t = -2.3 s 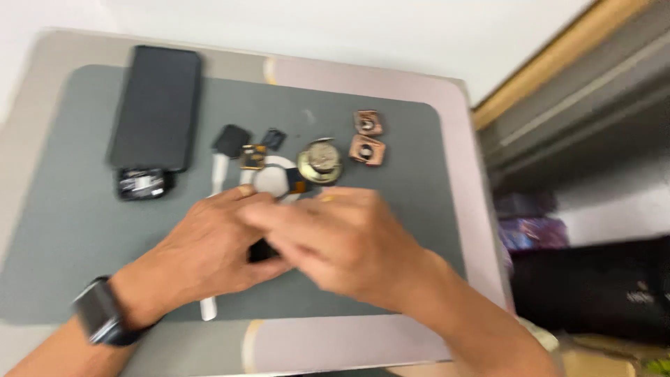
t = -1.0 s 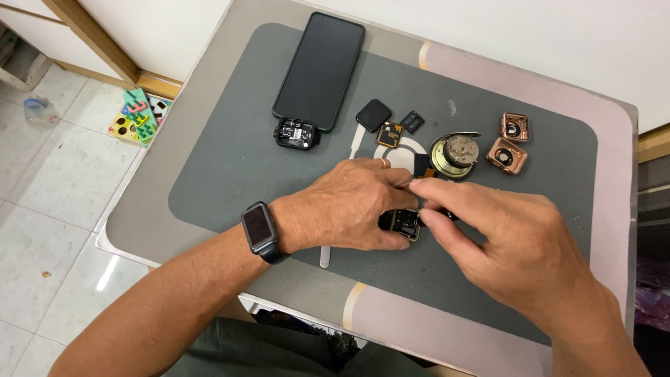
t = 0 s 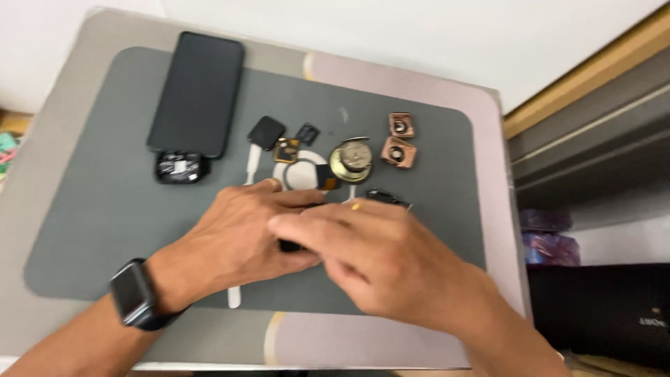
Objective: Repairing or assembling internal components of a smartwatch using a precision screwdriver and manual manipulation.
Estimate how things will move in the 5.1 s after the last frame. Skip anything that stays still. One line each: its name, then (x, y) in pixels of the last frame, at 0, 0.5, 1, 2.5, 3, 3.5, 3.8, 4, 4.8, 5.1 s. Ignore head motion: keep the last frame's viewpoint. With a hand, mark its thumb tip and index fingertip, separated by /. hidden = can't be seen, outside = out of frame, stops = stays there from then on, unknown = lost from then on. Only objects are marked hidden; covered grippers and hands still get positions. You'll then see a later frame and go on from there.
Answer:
open smartwatch body: (295, 244) (305, 241) (316, 238) (316, 235) (313, 238) (308, 242) (296, 243) (300, 243) (315, 237) (317, 235)
black precision screwdriver: hidden hidden (350, 254) (325, 238) (343, 248) (349, 265) hidden hidden hidden (339, 232)
left hand: (319, 248)/(325, 218) (322, 250)/(324, 214) (312, 253)/(327, 201) (316, 257)/(323, 216) (312, 254)/(326, 218) (310, 253)/(325, 209) (322, 256)/(329, 211) (321, 257)/(330, 207) (317, 255)/(330, 216) (316, 256)/(327, 216)
right hand: (325, 240)/(280, 227) (319, 214)/(310, 212) (328, 242)/(290, 221) (331, 225)/(306, 216) (314, 224)/(302, 214) (332, 233)/(284, 229) (337, 232)/(286, 223) (330, 222)/(290, 218) (319, 228)/(304, 220) (324, 222)/(310, 215)

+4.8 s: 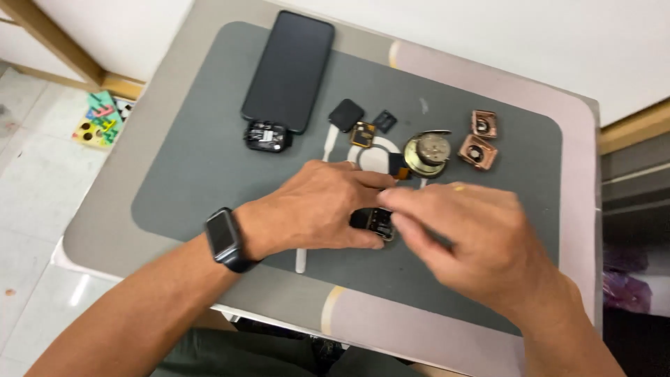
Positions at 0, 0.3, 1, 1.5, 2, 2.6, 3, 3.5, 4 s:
black precision screwdriver: hidden (418, 219) (425, 212) (413, 218) (420, 217) (409, 223) (434, 241) (409, 224) (442, 243)
left hand: (380, 240)/(398, 206) (378, 242)/(393, 206) (377, 242)/(400, 196) (378, 243)/(389, 203) (378, 242)/(384, 209) (376, 245)/(380, 215) (380, 245)/(383, 209) (380, 249)/(369, 216) (379, 245)/(384, 209)
right hand: (397, 212)/(387, 202) (402, 208)/(392, 198) (409, 205)/(396, 184) (413, 221)/(386, 192) (410, 215)/(393, 196) (411, 222)/(390, 195) (398, 220)/(384, 205) (415, 220)/(387, 197) (403, 220)/(389, 204)

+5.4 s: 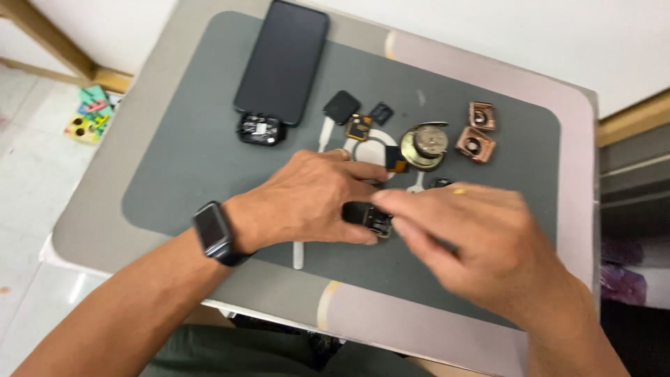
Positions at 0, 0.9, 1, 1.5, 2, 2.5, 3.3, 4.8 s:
black precision screwdriver: (440, 242) (428, 242) (429, 232) (400, 221) (415, 215) (392, 223) (424, 235) hidden
right hand: (398, 217)/(381, 203) (402, 220)/(378, 207) (397, 205)/(393, 200) (410, 230)/(379, 201) (406, 207)/(397, 194) (405, 223)/(373, 202) (394, 204)/(383, 191) (402, 206)/(379, 201)

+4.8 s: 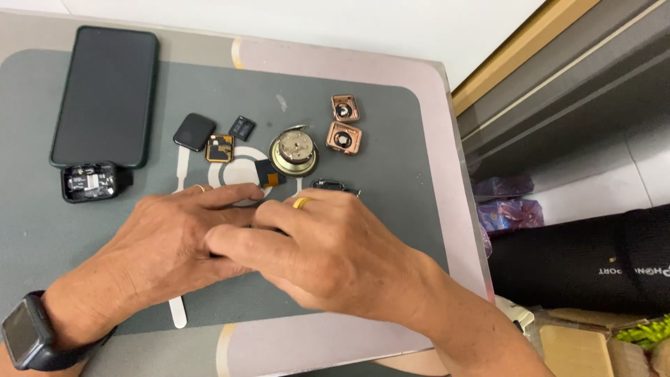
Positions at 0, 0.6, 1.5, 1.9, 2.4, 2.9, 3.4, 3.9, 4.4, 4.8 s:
open smartwatch body: hidden (225, 250) (262, 240) (261, 237) (263, 242) (239, 245) (250, 242) (260, 239) stops
black precision screwdriver: hidden hidden (286, 264) (286, 249) (291, 271) (288, 264) (286, 256) (283, 249) (257, 243) (251, 247)
left hand: (261, 262)/(263, 228) (257, 260)/(267, 216) (261, 256)/(258, 220) (262, 258)/(270, 215) (262, 258)/(261, 212) (259, 259)/(258, 226) (263, 256)/(251, 235) (257, 261)/(264, 220) stops
right hand: (250, 230)/(216, 235) (253, 227)/(228, 233) (256, 244)/(215, 239) (250, 232)/(232, 224) (265, 249)/(209, 241) (242, 235)/(227, 239) (265, 244)/(186, 248) (245, 231)/(230, 226) (270, 235)/(224, 221) (266, 242)/(216, 226)

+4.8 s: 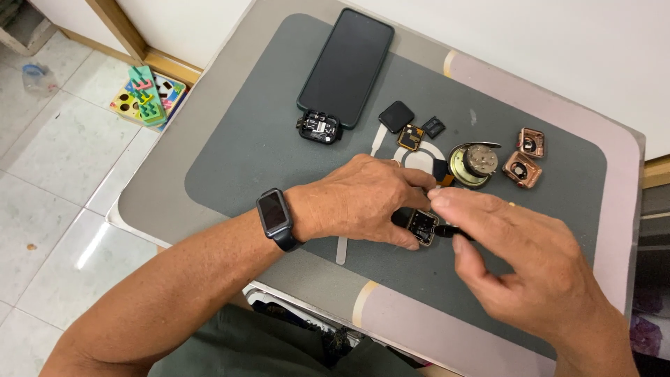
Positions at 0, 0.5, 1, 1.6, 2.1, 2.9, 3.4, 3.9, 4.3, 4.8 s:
open smartwatch body: (422, 226) (422, 227) (422, 228) (424, 227) (423, 227) (423, 228) (424, 218) (410, 234) (417, 232) (425, 230)
black precision screwdriver: (454, 231) (488, 252) (449, 232) (448, 233) (456, 232) (490, 251) hidden hidden hidden (475, 231)
left hand: (416, 246)/(427, 210) (415, 246)/(429, 209) (417, 247)/(432, 207) (417, 246)/(424, 208) (416, 244)/(422, 211) (415, 241)/(445, 220) (427, 245)/(426, 216) (411, 249)/(419, 209) (417, 240)/(417, 222) (418, 245)/(425, 213)
right hand: (462, 232)/(440, 202) (451, 220)/(445, 209) (457, 218)/(446, 205) (454, 220)/(449, 214) (460, 236)/(447, 200) (454, 219)/(447, 205) (470, 228)/(439, 218) (485, 222)/(456, 206) (476, 234)/(440, 217) (462, 217)/(460, 205)

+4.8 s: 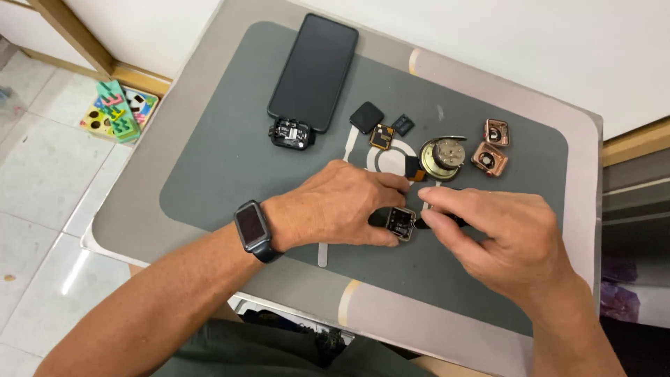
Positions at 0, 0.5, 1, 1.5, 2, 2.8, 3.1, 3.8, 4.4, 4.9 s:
open smartwatch body: (401, 223) (400, 224) (385, 225) (391, 224) (398, 224) (398, 224) (399, 225) (400, 220) (384, 225) (374, 224)
black precision screwdriver: (444, 220) (422, 224) hidden hidden hidden (462, 249) (469, 249) (451, 218) hidden hidden
right hand: (431, 208)/(428, 197) (432, 229)/(410, 200) (427, 218)/(429, 193) (437, 225)/(407, 208) (427, 218)/(423, 200) (428, 232)/(403, 195) (433, 230)/(411, 191) (428, 208)/(430, 188) (429, 218)/(411, 203) (446, 215)/(412, 199)

